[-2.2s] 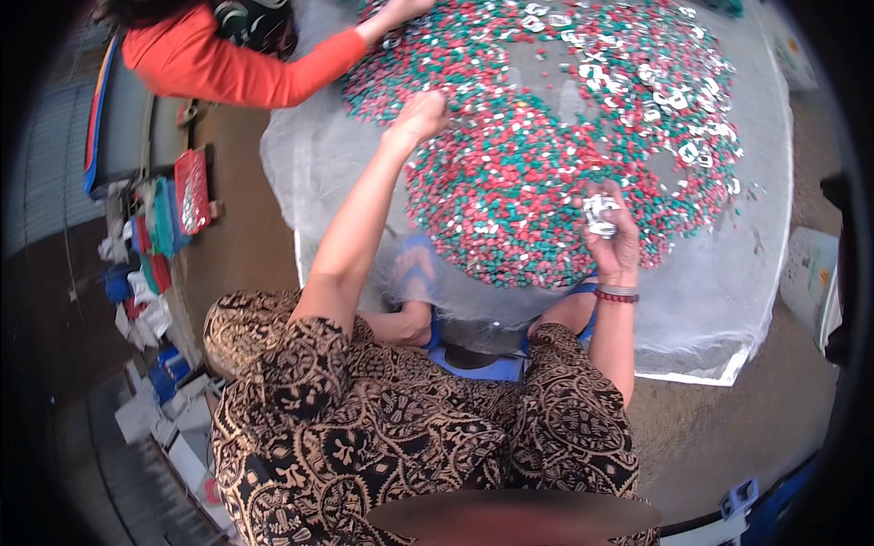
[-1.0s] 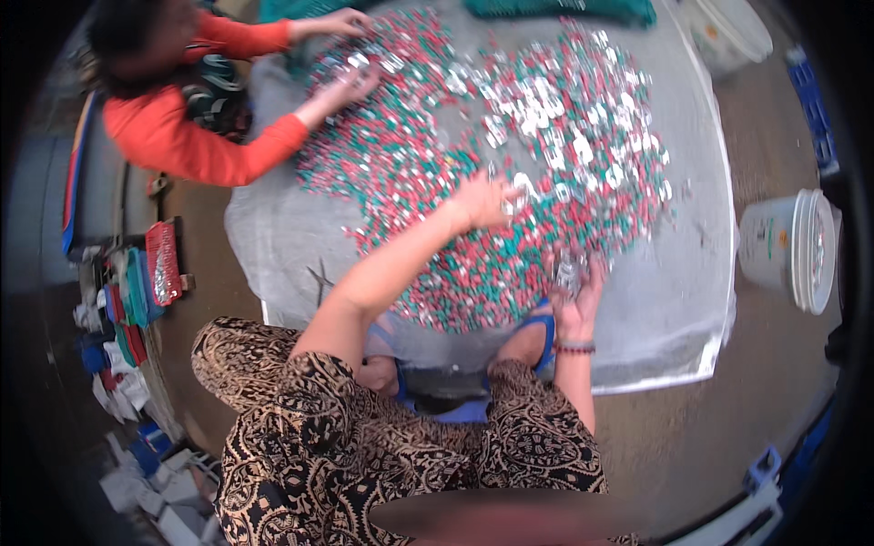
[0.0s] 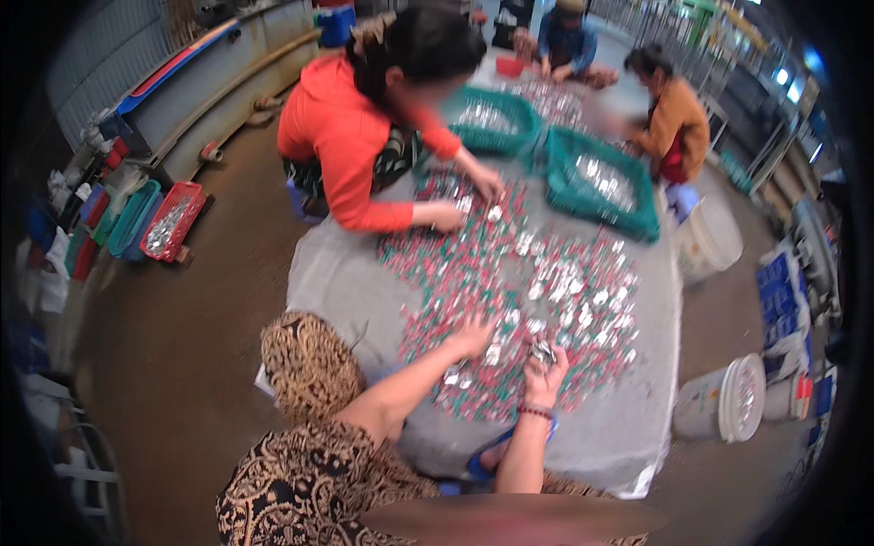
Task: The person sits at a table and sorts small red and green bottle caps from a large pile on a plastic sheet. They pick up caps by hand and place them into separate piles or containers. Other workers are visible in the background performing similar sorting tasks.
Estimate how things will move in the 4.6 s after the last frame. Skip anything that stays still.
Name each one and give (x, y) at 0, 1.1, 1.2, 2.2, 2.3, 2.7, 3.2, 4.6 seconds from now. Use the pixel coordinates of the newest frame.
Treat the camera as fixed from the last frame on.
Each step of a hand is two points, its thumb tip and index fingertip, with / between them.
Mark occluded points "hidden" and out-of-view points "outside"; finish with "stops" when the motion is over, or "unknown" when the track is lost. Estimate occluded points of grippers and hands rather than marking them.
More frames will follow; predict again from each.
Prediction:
handful of silver metal buckles: (544, 354) (526, 387) (525, 387) (509, 373) (522, 375) (515, 374) (519, 380) (524, 379)
left hand: (482, 341)/(499, 312) (472, 321)/(464, 319) (474, 319)/(468, 318) (460, 347)/(445, 341) (466, 347)/(454, 340) (472, 324)/(462, 327) (465, 345)/(458, 343) (476, 368)/(471, 366)
right hand: (558, 344)/(553, 325) (537, 366)/(534, 361) (536, 367)/(533, 361) (517, 359)/(518, 355) (529, 364)/(530, 355) (534, 357)/(524, 356) (526, 364)/(524, 357) (547, 367)/(532, 354)

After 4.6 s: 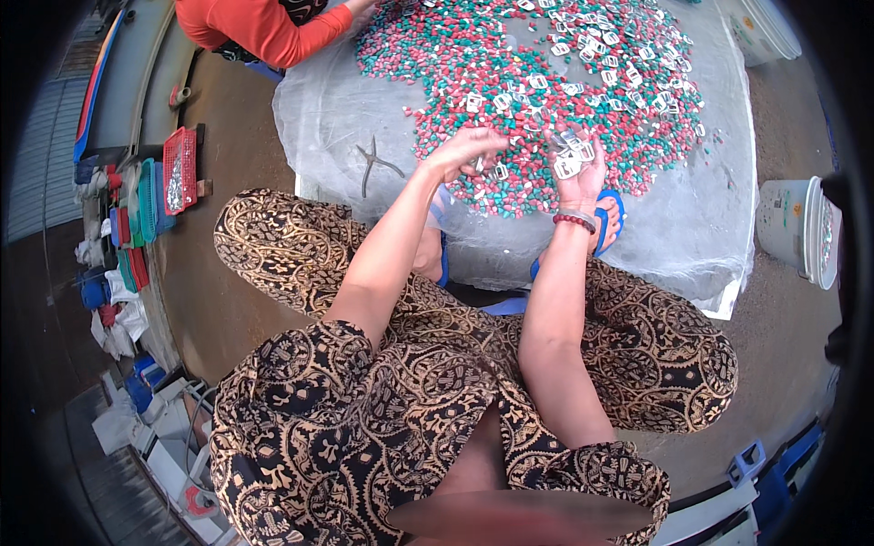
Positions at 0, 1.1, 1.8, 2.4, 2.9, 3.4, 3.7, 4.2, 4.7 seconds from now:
handful of silver metal buckles: (571, 156) (571, 107) hidden hidden hidden hidden hidden hidden hidden
handful of silver metal buckles: hidden hidden hidden (554, 122) (571, 120) (554, 99) (563, 86) (580, 118) (549, 129)
left hand: (504, 151)/(500, 150) (535, 102)/(535, 96) (499, 124)/(497, 108) (480, 122)/(479, 106) (505, 109)/(496, 107) (532, 84)/(529, 85) (525, 65)/(531, 63) (504, 110)/(497, 98) (527, 114)/(512, 107)
right hand: (597, 137)/(573, 122) (590, 86)/(578, 74) (531, 116)/(534, 96) (549, 112)/(546, 97) (569, 113)/(567, 103) (548, 89)/(548, 91) (561, 75)/(556, 79) (558, 115)/(557, 104) (545, 119)/(547, 122)

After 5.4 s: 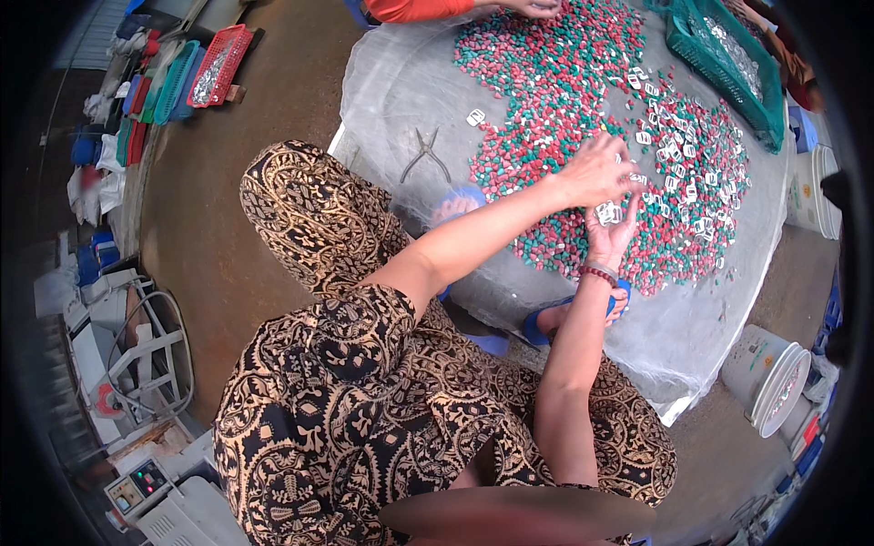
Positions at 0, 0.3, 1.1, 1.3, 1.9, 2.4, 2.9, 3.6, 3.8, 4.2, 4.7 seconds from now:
metal pliers: (426, 152) (426, 152) (426, 152) (426, 152) (439, 157) (491, 120) (633, 214) (624, 214) (623, 213) (606, 215) (591, 198)
handful of silver metal buckles: (609, 212) (604, 214) (611, 198) (612, 197) (604, 198) (625, 198) (659, 227) (649, 210) (648, 208) (641, 227) (634, 208)
left hand: (629, 185)/(626, 170) (502, 119)/(502, 102) (619, 165)/(617, 157) (621, 165)/(623, 161) (436, 146)/(430, 134) (490, 125)/(489, 117) (640, 213)/(643, 189) (629, 207)/(618, 201) (628, 206)/(618, 200) (616, 212)/(604, 207) (607, 196)/(594, 192)
right hand: (636, 197)/(620, 181) (618, 198)/(615, 189) (622, 174)/(619, 168) (624, 176)/(623, 172) (620, 177)/(612, 177) (636, 173)/(629, 168) (677, 208)/(669, 204) (661, 195)/(655, 196) (661, 195)/(655, 196) (652, 198)/(640, 201) (649, 198)/(636, 195)

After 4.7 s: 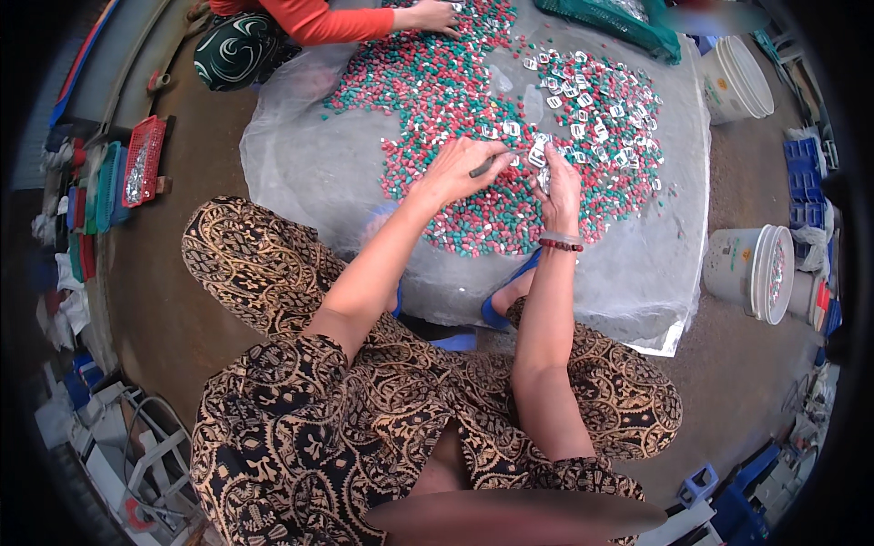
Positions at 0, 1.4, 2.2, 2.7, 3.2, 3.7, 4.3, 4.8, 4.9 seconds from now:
metal pliers: (485, 165) (474, 146) (492, 160) (498, 162) (484, 134) (497, 137) (500, 148) (446, 132) (444, 129)
handful of silver metal buckles: (541, 164) (545, 175) (520, 168) (528, 173) (534, 142) (543, 141) (530, 149) (544, 179) (551, 175)
left hand: (506, 160)/(495, 163) (494, 146)/(485, 149) (496, 159)/(482, 164) (508, 159)/(504, 157) (509, 141)/(502, 147) (517, 142)/(507, 144) (510, 149)/(498, 153) (489, 135)/(496, 153) (473, 130)/(473, 141)
right hand: (551, 148)/(539, 151) (538, 155)/(536, 147) (522, 152)/(523, 140) (537, 150)/(527, 143) (534, 130)/(534, 128) (551, 128)/(548, 125) (532, 140)/(531, 134) (553, 155)/(544, 153) (565, 156)/(555, 151)

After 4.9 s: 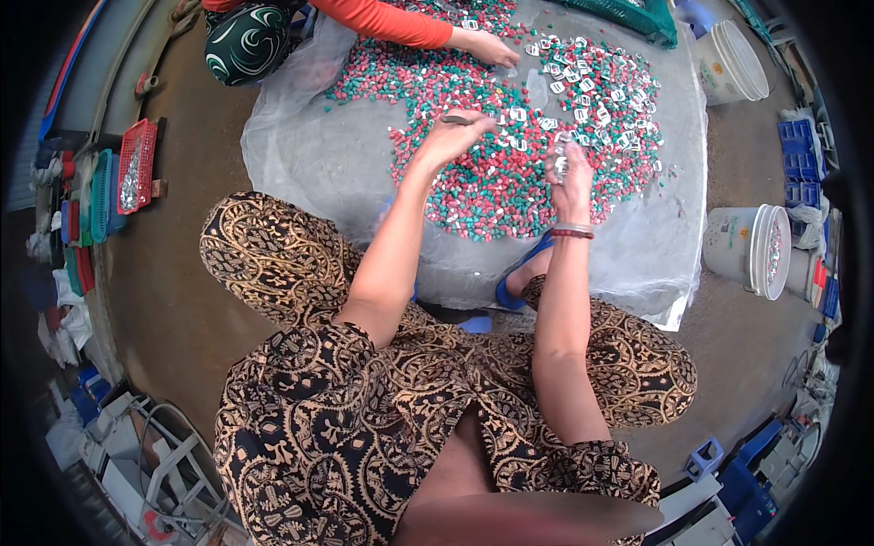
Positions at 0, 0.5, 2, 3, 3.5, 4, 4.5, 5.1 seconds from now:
metal pliers: (460, 121) (358, 162) (350, 168) stops
handful of silver metal buckles: (560, 161) hidden hidden (573, 185) (539, 181) (585, 200) (590, 196) (579, 184)
left hand: (485, 119)/(483, 129) (366, 166)/(344, 161) (519, 118)/(509, 108) (513, 121)/(502, 111) (547, 162)/(548, 151) (563, 163)/(587, 140) (492, 134)/(501, 129) (491, 102)/(513, 82)
right hand: (574, 143)/(563, 138) (515, 151)/(521, 136) (548, 125)/(558, 128) (605, 181)/(581, 152) (570, 164)/(546, 146) (601, 188)/(596, 177) (606, 186)/(602, 173) (590, 169)/(591, 163)

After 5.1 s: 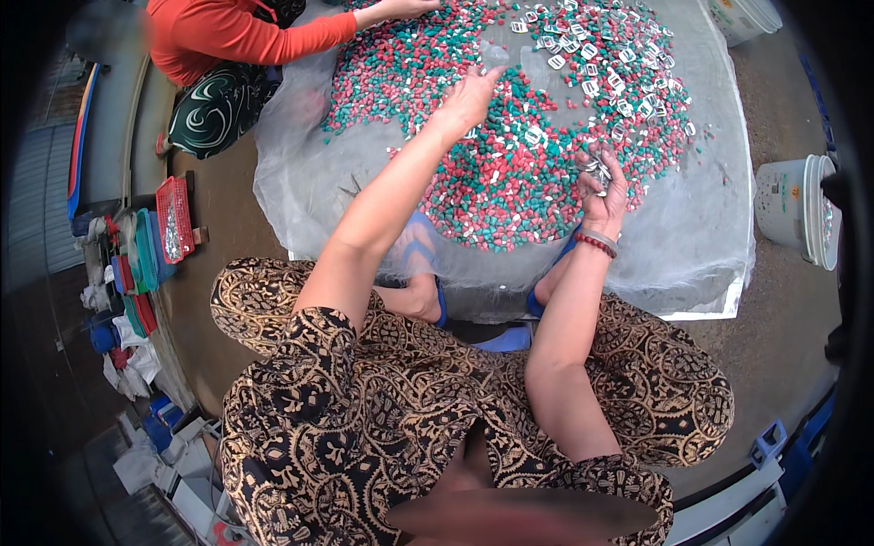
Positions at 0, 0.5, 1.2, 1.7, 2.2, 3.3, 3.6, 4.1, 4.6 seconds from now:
handful of silver metal buckles: (597, 173) (606, 183) (612, 181) (616, 174) (573, 163) outside hidden hidden hidden
single silver metal buckle: hidden hidden hidden (447, 98) (375, 160) (367, 154) (390, 154) (450, 155) (468, 154)
left hand: (483, 98)/(501, 71) (546, 123)/(555, 106) (541, 133)/(531, 125) (450, 90)/(455, 89) (487, 111)/(467, 109) (381, 155)/(376, 151) (399, 115)/(395, 107) (362, 132)/(362, 119) (369, 194)/(363, 188)
right hand: (605, 154)/(606, 146) (616, 164)/(615, 156) (620, 161)/(620, 151) (627, 158)/(624, 147) (591, 147)/(580, 121) outside (565, 8)/(547, 8) (463, 151)/(455, 139) (482, 147)/(478, 135)

